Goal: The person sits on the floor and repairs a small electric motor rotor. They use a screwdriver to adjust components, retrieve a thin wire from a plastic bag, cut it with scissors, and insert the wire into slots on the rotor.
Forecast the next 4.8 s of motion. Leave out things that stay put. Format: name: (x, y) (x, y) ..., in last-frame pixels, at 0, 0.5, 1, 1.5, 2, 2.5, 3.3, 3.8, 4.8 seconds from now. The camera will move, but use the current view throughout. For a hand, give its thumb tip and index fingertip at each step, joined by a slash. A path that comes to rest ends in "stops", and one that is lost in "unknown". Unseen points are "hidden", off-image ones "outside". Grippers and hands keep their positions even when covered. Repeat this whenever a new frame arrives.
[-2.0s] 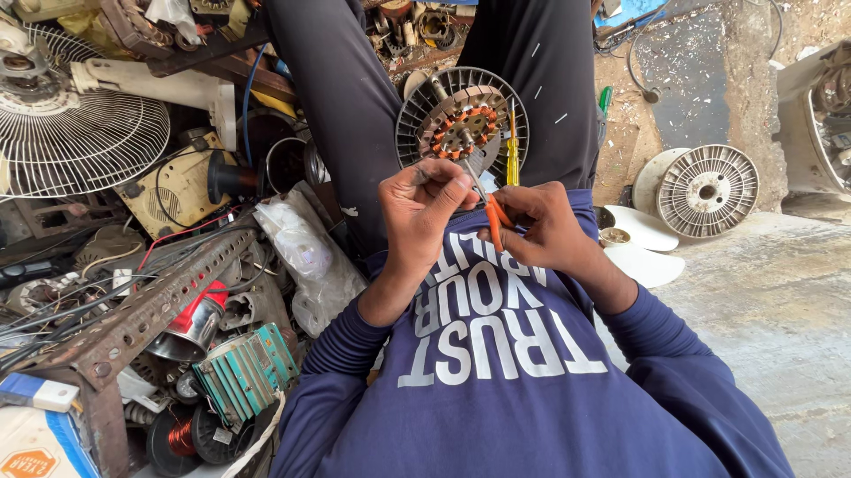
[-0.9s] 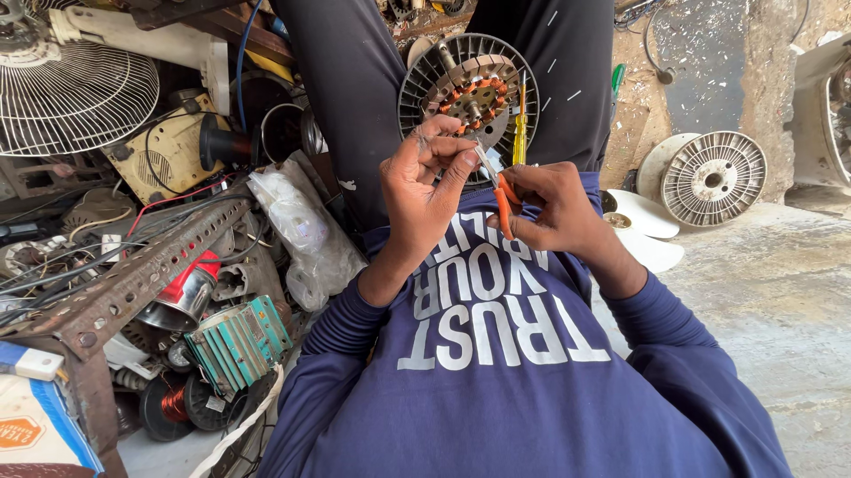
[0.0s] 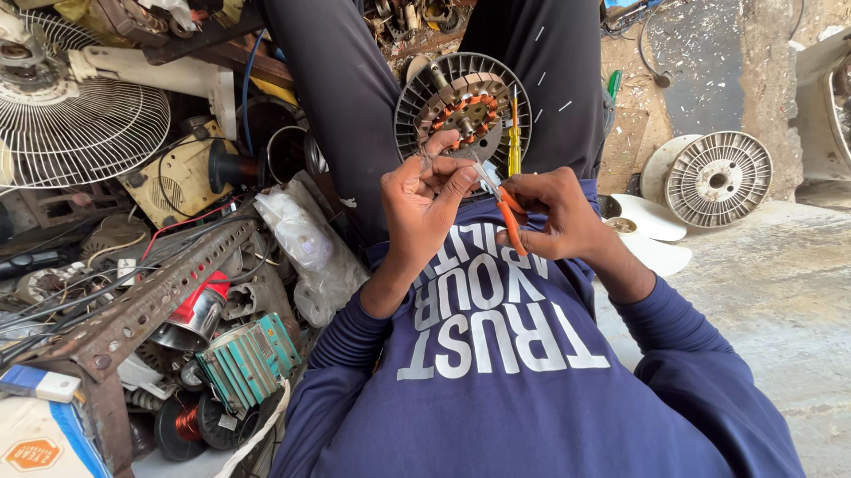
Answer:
orange-handled scissors: (504, 202) (504, 205) (504, 199) (535, 134) (519, 135) stops
small white insulation piece: (477, 166) (475, 169) (481, 170) (462, 161) (466, 161) (484, 174) (481, 165) (482, 173) (480, 116)
left hand: (471, 170)/(463, 146) (469, 168)/(461, 140) (473, 170)/(464, 137) (459, 163)/(457, 155) (467, 169)/(457, 145) (480, 177)/(460, 166) (476, 171)/(474, 166) (473, 164)/(476, 172) (436, 107)/(423, 90)
right hand: (502, 237)/(509, 212) (502, 237)/(512, 217) (500, 227)/(511, 212) (534, 154)/(553, 140) (515, 155)/(512, 150) (499, 180)/(495, 172) (485, 174)/(485, 165) (494, 175)/(490, 166) (482, 112)/(485, 114)

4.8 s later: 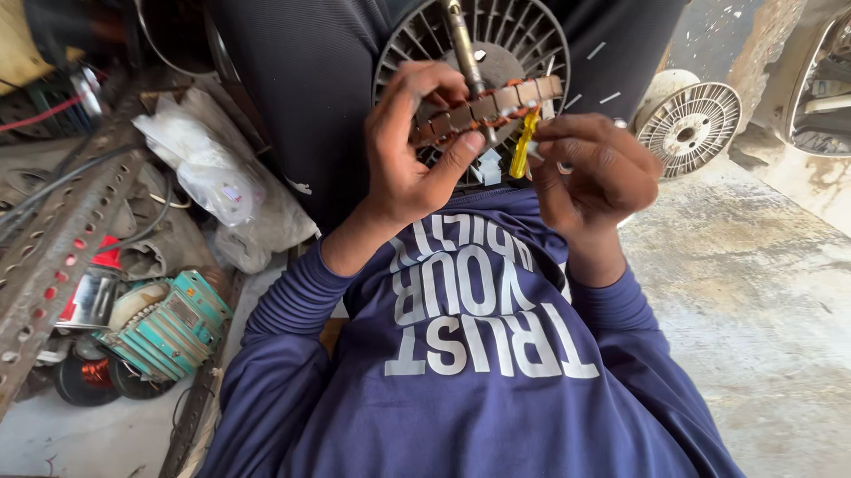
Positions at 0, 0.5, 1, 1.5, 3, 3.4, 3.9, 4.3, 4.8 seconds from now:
motor rotor with copper windings: (484, 110) (489, 118) (454, 165) (490, 124) (487, 122) stops
yellow screwdriver: (524, 139) (524, 139) (524, 139) (541, 115) (654, 160) (651, 162) (650, 159) (667, 160) (616, 191)
small white insulation piece: (535, 149) (551, 97) (489, 226) hidden hidden hidden hidden hidden hidden
left hand: (479, 134)/(460, 89) (485, 173)/(447, 139) (471, 191)/(443, 160) (493, 160)/(488, 125) (493, 150)/(499, 121) (496, 154)/(501, 121) stops
right hand: (539, 141)/(544, 149) (545, 99)/(563, 81) (505, 223)/(509, 224) (530, 159)/(521, 148) (679, 180)/(716, 154) (666, 179)/(704, 161) (670, 164)/(706, 147) (675, 162)/(714, 144) (607, 184)/(657, 173)

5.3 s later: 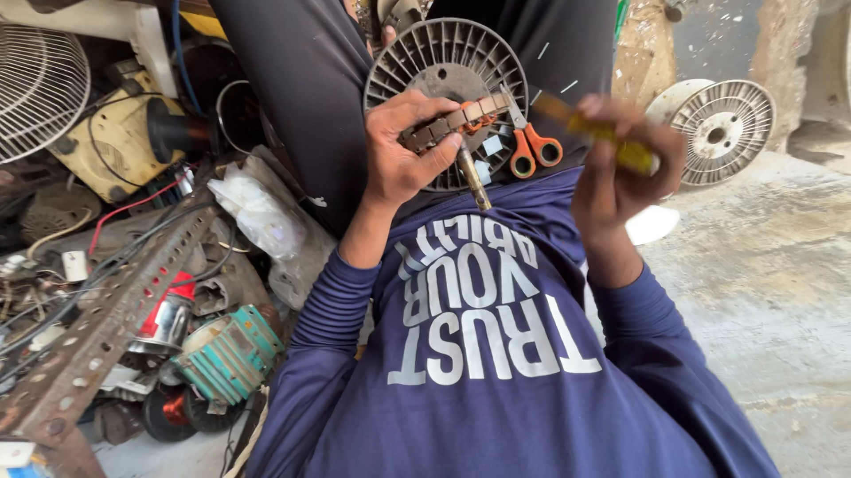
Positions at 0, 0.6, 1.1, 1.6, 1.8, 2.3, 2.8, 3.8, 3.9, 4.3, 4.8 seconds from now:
motor rotor with copper windings: (455, 122) (453, 117) (396, 116) (402, 112) (405, 116) (428, 117) (441, 105) (442, 97) stops
yellow screwdriver: (601, 135) (527, 116) (524, 97) stops
small white insulation piece: hidden hidden hidden hidden hidden hidden (513, 148) (449, 110) (447, 111) hidden hidden
left hand: (453, 138)/(453, 108) (442, 137)/(442, 107) (371, 143)/(372, 112) (385, 134)/(385, 107) (389, 138)/(389, 107) (416, 131)/(417, 103) (436, 123)/(437, 95) (439, 117)/(432, 101) (440, 117)/(431, 104) (443, 115)/(431, 101) (440, 121)/(434, 103)
right hand: (578, 139)/(599, 124) (507, 142)/(503, 127) (516, 137)/(513, 119) (518, 130)/(513, 121) (499, 147)/(492, 137) (491, 156)/(487, 146) (512, 144)/(510, 135) (462, 112)/(455, 107) (463, 113)/(453, 106) (454, 113)/(447, 106) (456, 117)/(443, 109)

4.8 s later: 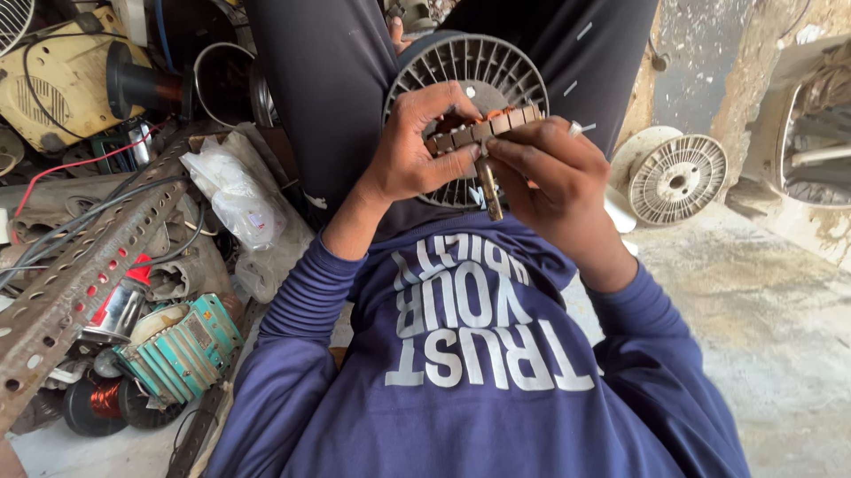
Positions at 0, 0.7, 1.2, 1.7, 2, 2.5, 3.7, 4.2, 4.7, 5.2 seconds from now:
motor rotor with copper windings: (485, 130) (478, 125) (466, 117) (488, 133) (496, 146) (491, 157) (480, 135) (475, 141) stops
orange-handled scissors: (544, 184) (544, 184) (544, 184) (544, 184) (544, 184) (544, 184) (544, 184) (545, 183) (564, 217) (510, 281)
yellow screwdriver: (542, 125) (542, 125) (542, 125) hidden hidden hidden (569, 126) (567, 139) stops
small white insulation piece: hidden hidden hidden hidden hidden hidden hidden hidden (467, 215) (491, 232)
left hand: (479, 152)/(475, 132) (483, 157)/(466, 129) (486, 155)/(474, 125) (482, 153)/(487, 123) (496, 176)/(488, 144) (471, 174)/(480, 126) (468, 183)/(440, 141) (475, 204)/(475, 204) (466, 218)/(464, 214) (486, 238)/(484, 230)
right hand: (499, 151)/(492, 144) (497, 151)/(526, 159) (489, 142)/(529, 152) (488, 150)/(502, 159) (508, 166)/(522, 155) (502, 197)/(507, 163) (569, 146)/(575, 125) (535, 205)/(554, 169) (552, 227)/(555, 200) (494, 297)/(497, 255)

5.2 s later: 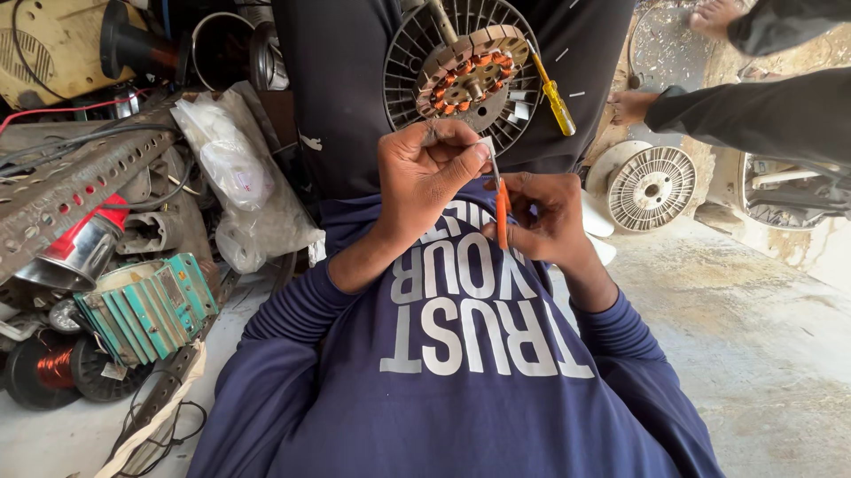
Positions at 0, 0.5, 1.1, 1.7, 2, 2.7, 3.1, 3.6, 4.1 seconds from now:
orange-handled scissors: (501, 199) (508, 200) (507, 204) (503, 208) (505, 201) (506, 204) (511, 203) (514, 202) (553, 126)
small white insulation piece: (485, 145) (488, 150) (496, 163) (492, 152) (499, 154) (494, 153) (498, 157) (501, 158) (492, 153)
left hand: (480, 151)/(478, 144) (486, 153)/(485, 148) (490, 164)/(491, 159) (484, 149)/(486, 136) (492, 155)/(494, 148) (489, 150)/(480, 129) (494, 152)/(464, 145) (490, 154)/(461, 146) (485, 148)/(482, 139)
right hand: (484, 230)/(488, 189) (489, 228)/(494, 187) (486, 226)/(496, 193) (485, 229)/(496, 196) (482, 217)/(489, 184) (490, 227)/(503, 191) (494, 229)/(500, 193) (493, 228)/(502, 197) (531, 150)/(550, 143)

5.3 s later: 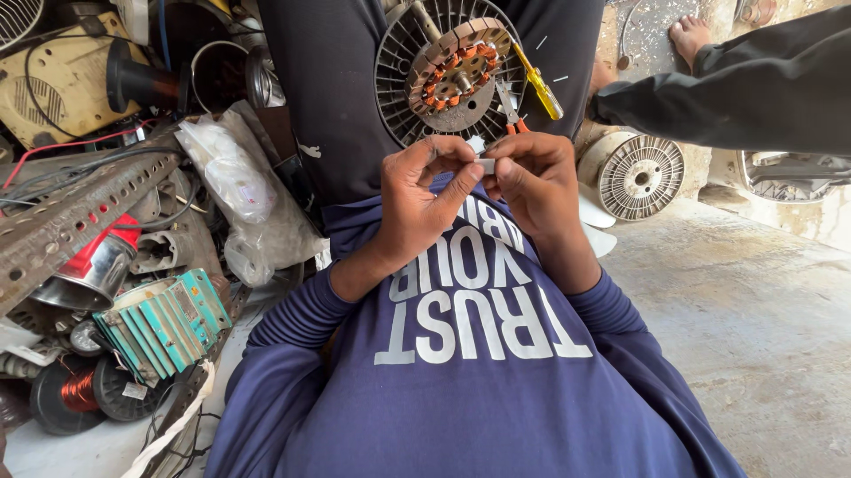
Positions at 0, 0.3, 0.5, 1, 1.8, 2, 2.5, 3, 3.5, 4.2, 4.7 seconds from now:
motor rotor with copper windings: (456, 69) (456, 69) (456, 69) (456, 69) (456, 69) (456, 69) (456, 69) (456, 69) (446, 84) (438, 83) (449, 67)
small white insulation piece: (485, 166) (493, 174) (501, 176) (487, 169) (492, 170) (492, 172) (490, 161) (480, 106) (509, 27) (479, 80) hidden
left hand: (480, 165)/(473, 157) (490, 174)/(477, 167) (497, 177)/(484, 175) (484, 167)/(481, 156) (489, 161)/(481, 166) (488, 162)/(480, 165) (486, 154)/(480, 154) (458, 93)/(442, 66) (445, 96)/(417, 58) (436, 84)/(426, 54) (455, 62)/(448, 31)
right hand: (501, 166)/(498, 155) (509, 177)/(501, 167) (509, 181)/(503, 172) (488, 180)/(495, 165) (502, 175)/(499, 163) (501, 178)/(500, 167) (492, 160)/(494, 154) (495, 104)/(495, 99) (500, 30)/(506, 26) (487, 76)/(491, 76) (487, 57)/(492, 60)

